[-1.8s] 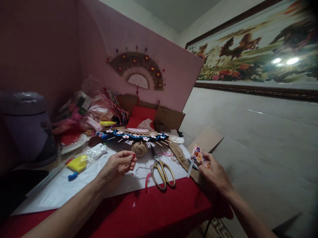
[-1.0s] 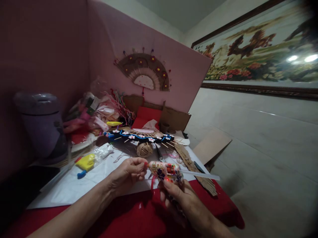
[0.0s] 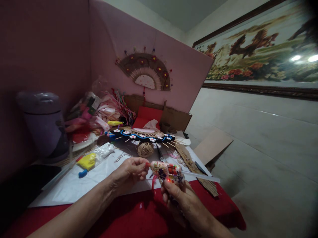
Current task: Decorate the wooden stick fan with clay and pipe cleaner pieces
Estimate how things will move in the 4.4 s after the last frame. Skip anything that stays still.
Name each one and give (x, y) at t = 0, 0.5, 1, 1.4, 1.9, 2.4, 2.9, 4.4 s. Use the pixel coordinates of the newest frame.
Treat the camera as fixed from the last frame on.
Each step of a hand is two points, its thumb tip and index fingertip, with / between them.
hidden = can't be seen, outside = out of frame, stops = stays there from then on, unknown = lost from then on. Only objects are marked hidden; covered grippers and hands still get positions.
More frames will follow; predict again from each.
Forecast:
floral-patterned hot glue gun: (168, 172) (168, 172) (168, 172) (168, 171) (170, 170) (166, 170) (174, 168) (200, 175)
small red pipe cleaner ball: (148, 165) (147, 165) (147, 165) (148, 165) (146, 165) (148, 164) (147, 166) (124, 139)
left hand: (149, 165)/(149, 165) (149, 165)/(149, 165) (150, 165)/(149, 166) (149, 166)/(149, 166) (149, 168)/(148, 167) (150, 168)/(149, 168) (150, 166)/(149, 166) (127, 141)/(125, 139)
right hand: (164, 179)/(161, 196) (165, 180)/(162, 197) (165, 180)/(162, 195) (165, 179)/(161, 196) (166, 176)/(160, 189) (163, 177)/(159, 194) (170, 175)/(164, 186) (159, 151)/(157, 150)

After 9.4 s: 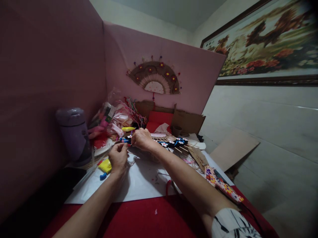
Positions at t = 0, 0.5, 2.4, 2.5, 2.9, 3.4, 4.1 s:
left hand: (128, 143)/(126, 145) (130, 145)/(128, 146) (119, 144)/(118, 143) (121, 144)/(119, 142) (154, 171)/(156, 173) (139, 153)/(134, 157) (159, 179)/(157, 187)
right hand: (133, 142)/(133, 143) (134, 142)/(133, 143) (137, 140)/(132, 141) (138, 137)/(133, 137) (150, 138)/(148, 141) (159, 161)/(154, 159) (166, 159)/(162, 156)

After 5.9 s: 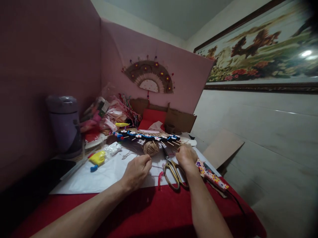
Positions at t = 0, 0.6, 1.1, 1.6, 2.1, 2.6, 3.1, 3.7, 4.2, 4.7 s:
short pink pipe cleaner: hidden hidden (166, 153) (160, 155) (160, 155) (160, 154) (158, 159) (152, 159) (154, 164) (152, 164)
left hand: (149, 161)/(149, 169) (152, 161)/(148, 173) (153, 161)/(148, 173) (147, 160)/(149, 167) (147, 161)/(148, 168) (151, 161)/(147, 171) (151, 161)/(147, 170) (151, 161)/(147, 170) (143, 158)/(145, 160) (138, 160)/(140, 163)
right hand: (179, 154)/(178, 153) (177, 152)/(176, 151) (172, 155)/(170, 153) (167, 155)/(164, 155) (169, 156)/(165, 155) (169, 155)/(166, 155) (165, 157)/(161, 157) (157, 157)/(152, 156) (162, 151)/(156, 151) (166, 149)/(159, 148)

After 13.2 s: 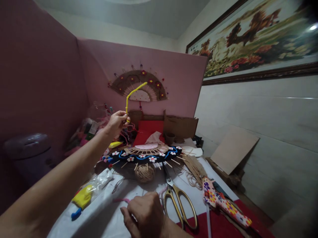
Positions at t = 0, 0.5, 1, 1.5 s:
long yellow pipe cleaner: (132, 92) (167, 138) (165, 171) (164, 180)
left hand: (130, 116)/(127, 114) (152, 168)/(148, 169) (143, 195)/(140, 198) (142, 195)/(142, 200)
right hand: (124, 211)/(130, 218) (162, 173)/(158, 166) (150, 179)/(143, 186) (146, 186)/(146, 187)

